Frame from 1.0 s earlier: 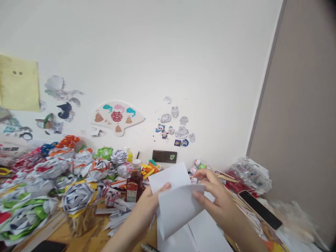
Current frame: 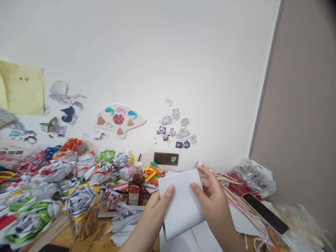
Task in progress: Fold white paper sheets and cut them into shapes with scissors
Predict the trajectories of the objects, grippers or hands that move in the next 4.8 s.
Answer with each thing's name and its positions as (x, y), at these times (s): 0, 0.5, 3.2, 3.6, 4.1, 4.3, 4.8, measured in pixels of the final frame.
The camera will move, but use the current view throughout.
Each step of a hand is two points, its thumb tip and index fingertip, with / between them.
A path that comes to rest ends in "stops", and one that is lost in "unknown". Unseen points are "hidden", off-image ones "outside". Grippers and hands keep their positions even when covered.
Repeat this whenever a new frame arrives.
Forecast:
right hand: (193, 183)/(196, 169) (193, 184)/(196, 168) (197, 183)/(195, 171) (199, 178)/(197, 169) (204, 177)/(200, 178) (204, 178)/(200, 179) (189, 187)/(187, 177)

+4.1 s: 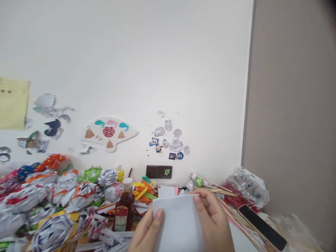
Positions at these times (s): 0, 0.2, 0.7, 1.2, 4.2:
white paper sheet: (178, 224) (177, 226) (173, 224) (177, 215) outside
right hand: (195, 194)/(192, 196) (195, 196)/(192, 197) (181, 207)/(179, 194) (188, 201)/(187, 194) outside

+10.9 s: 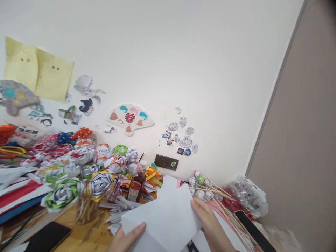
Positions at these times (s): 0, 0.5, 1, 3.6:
white paper sheet: (162, 221) (151, 234) (146, 227) (149, 227)
right hand: (192, 199)/(186, 200) (153, 226)/(147, 237) (161, 221)/(159, 218) (163, 220)/(167, 241)

